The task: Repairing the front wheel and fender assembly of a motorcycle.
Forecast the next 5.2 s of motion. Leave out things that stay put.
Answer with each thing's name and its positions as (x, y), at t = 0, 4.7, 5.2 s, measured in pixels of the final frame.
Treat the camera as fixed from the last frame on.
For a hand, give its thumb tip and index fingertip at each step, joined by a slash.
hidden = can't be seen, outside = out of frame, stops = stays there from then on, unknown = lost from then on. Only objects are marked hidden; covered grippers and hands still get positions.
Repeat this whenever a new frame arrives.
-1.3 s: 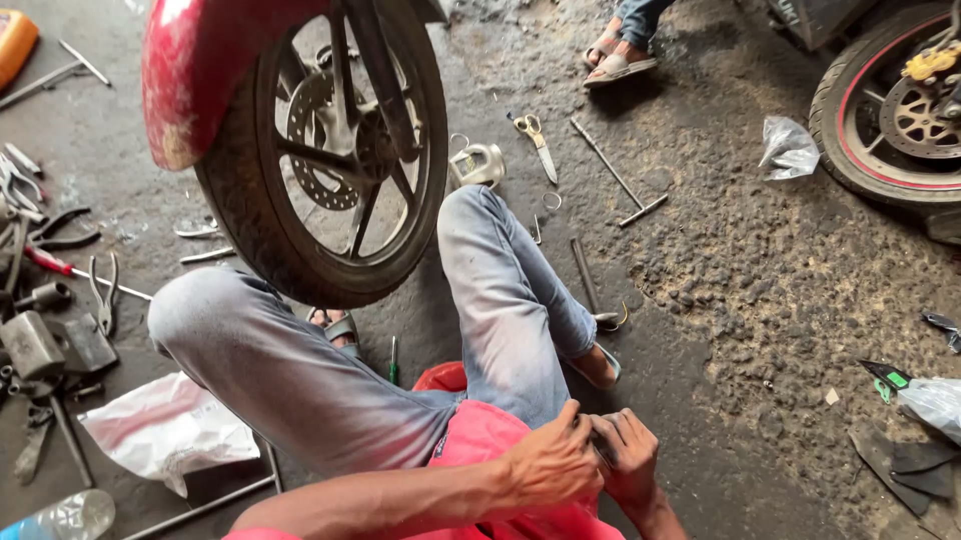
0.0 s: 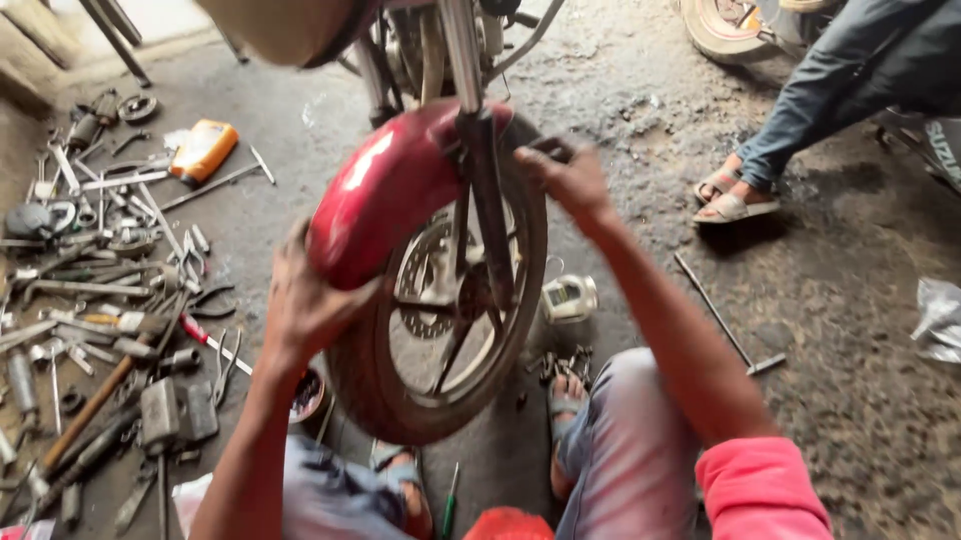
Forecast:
red and black front fender: (393, 180) hidden (321, 215)
right hand: (521, 154)/(523, 157) (553, 208)/(553, 212) (442, 470)/(458, 475)

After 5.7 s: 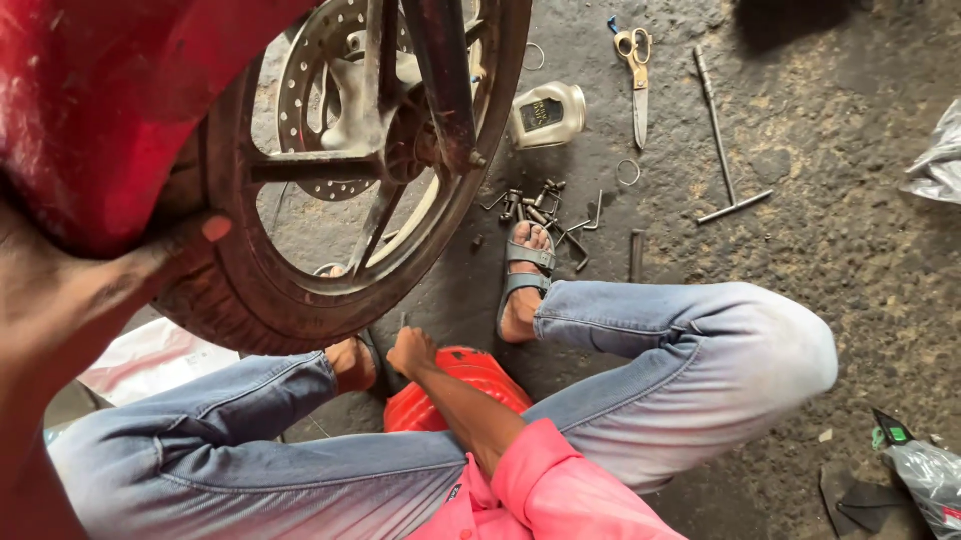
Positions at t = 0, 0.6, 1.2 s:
green-handled screwdriver: (404, 339) (416, 320) (404, 311)
red and black front fender: (120, 90) (51, 38) outside
left hand: (228, 228)/(134, 89) (181, 237)/outside (181, 277)/outside
right hand: (393, 351)/(403, 343) (407, 329)/(415, 336) (402, 321)/(404, 314)

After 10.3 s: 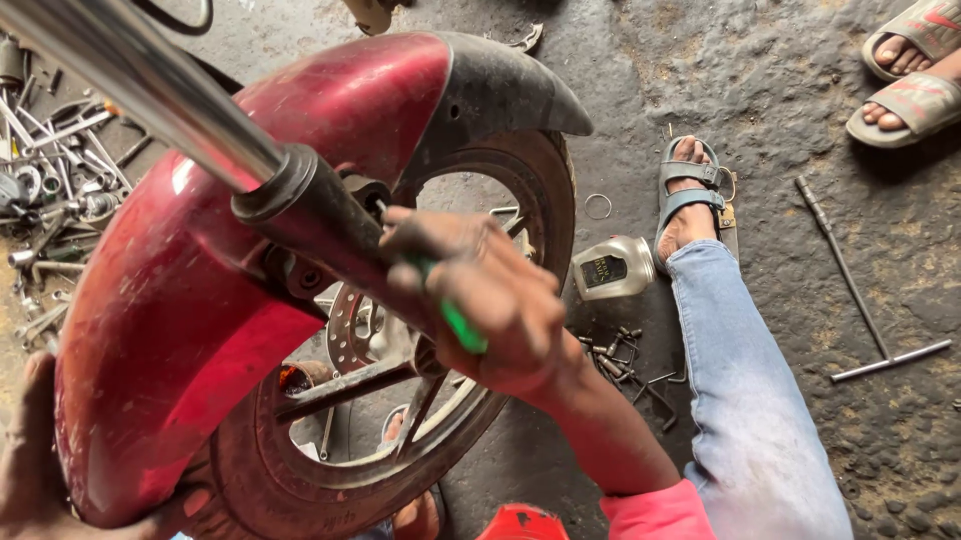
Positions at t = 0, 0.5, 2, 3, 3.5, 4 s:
green-handled screwdriver: (440, 297) (493, 173) (477, 166) (511, 218) (419, 255) (481, 128)
red and black front fender: hidden (203, 235) hidden hidden hidden (215, 210)
right hand: (390, 274)/(433, 274) (453, 167)/(493, 137) (464, 155)/(510, 142) (464, 226)/(507, 194) (365, 259)/(411, 230) (477, 105)/(503, 99)

